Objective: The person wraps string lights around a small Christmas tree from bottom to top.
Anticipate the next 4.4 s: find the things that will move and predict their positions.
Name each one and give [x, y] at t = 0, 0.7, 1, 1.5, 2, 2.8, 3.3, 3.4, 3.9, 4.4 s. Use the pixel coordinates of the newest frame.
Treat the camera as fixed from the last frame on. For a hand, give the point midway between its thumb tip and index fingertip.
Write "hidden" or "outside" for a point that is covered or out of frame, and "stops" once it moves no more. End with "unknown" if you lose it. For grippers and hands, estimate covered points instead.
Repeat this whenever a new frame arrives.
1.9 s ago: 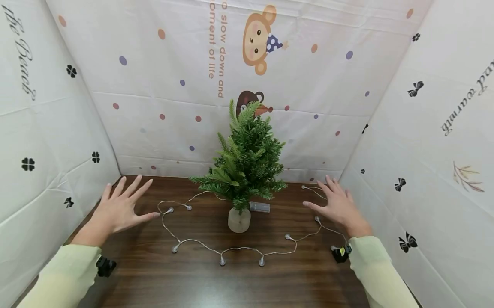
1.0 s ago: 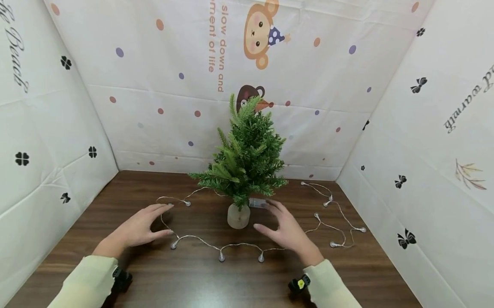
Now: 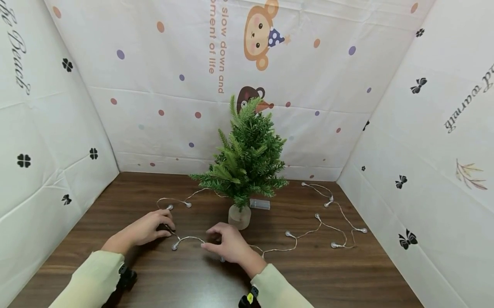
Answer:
string lights with clear bulbs: [197, 239] [193, 236] [194, 237] [208, 231] [222, 222] [240, 211] [244, 213] [245, 212] [245, 202] [245, 194]
left hand: [172, 236] [173, 237] [173, 234] [180, 230] [184, 217] [183, 199] [181, 193] [180, 191] [181, 179] [186, 164]
right hand: [203, 242] [201, 245] [204, 246] [220, 236] [240, 229] [260, 217] [267, 220] [269, 218] [271, 209] [270, 202]

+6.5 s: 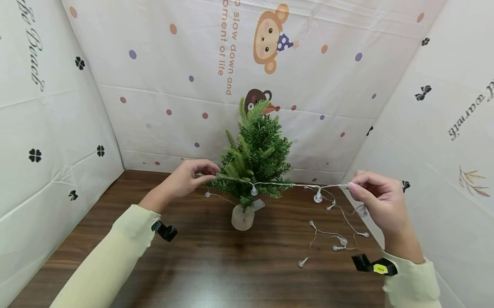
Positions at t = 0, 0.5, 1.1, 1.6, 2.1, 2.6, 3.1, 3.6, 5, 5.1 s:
string lights with clear bulbs: [319, 188] [318, 199] [316, 176] [316, 177] [311, 175] [321, 166] [321, 185] [317, 188] [299, 166] [289, 159]
left hand: [218, 176] [212, 182] [216, 182] [212, 176] [287, 190] [326, 168] [325, 166] [319, 164] unknown
right hand: [355, 190] [353, 201] [346, 172] [343, 173] [334, 169] [331, 165] [325, 193] [326, 208] [313, 126] [306, 122]

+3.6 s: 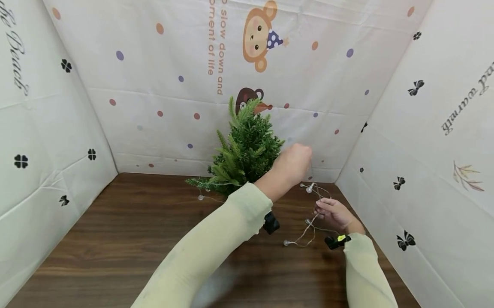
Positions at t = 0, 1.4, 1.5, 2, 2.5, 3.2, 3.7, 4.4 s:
string lights with clear bulbs: [311, 187] [293, 165] [282, 158] [261, 186] stops
right hand: [321, 207] [306, 124] [298, 120] [268, 110] [259, 105] [274, 111] [294, 116] [284, 67]

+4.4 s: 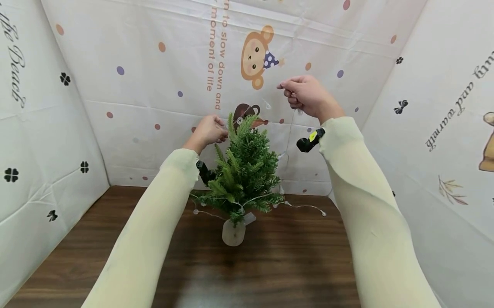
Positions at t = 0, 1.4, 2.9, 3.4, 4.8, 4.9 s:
left hand: [226, 129] [247, 89] [238, 88] [247, 99] [232, 106] [239, 103]
right hand: [281, 84] [277, 100] [280, 100] [277, 102] [240, 91] [244, 93]

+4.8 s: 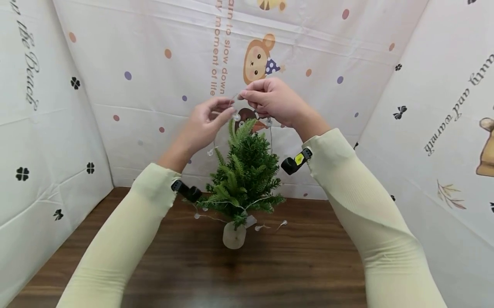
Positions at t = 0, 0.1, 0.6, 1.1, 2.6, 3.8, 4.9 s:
string lights with clear bulbs: [261, 198] [261, 198] [256, 163] [256, 165] [253, 179] [262, 187] [227, 190]
left hand: [235, 110] [241, 106] [227, 109] [219, 117] [193, 177] [213, 191] [311, 162]
right hand: [242, 95] [246, 97] [270, 119] [279, 129] [309, 177] [328, 190] [316, 160]

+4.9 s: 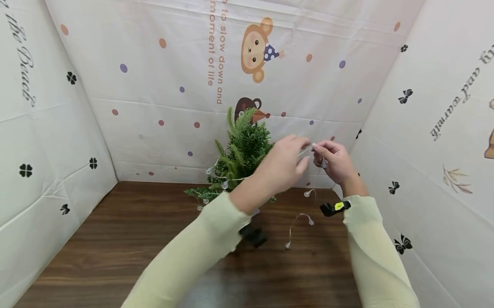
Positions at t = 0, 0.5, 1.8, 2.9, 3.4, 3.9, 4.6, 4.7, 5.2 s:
string lights with clear bulbs: [228, 182] [227, 182] [228, 182] [211, 172] [243, 181] stops
left hand: [311, 152] [312, 155] [311, 149] [304, 142] [240, 88] [236, 94] [244, 99] [241, 99] [242, 93]
right hand: [317, 149] [318, 152] [319, 189] [317, 99] [286, 89] [252, 87] [247, 96] [251, 96] [246, 86]

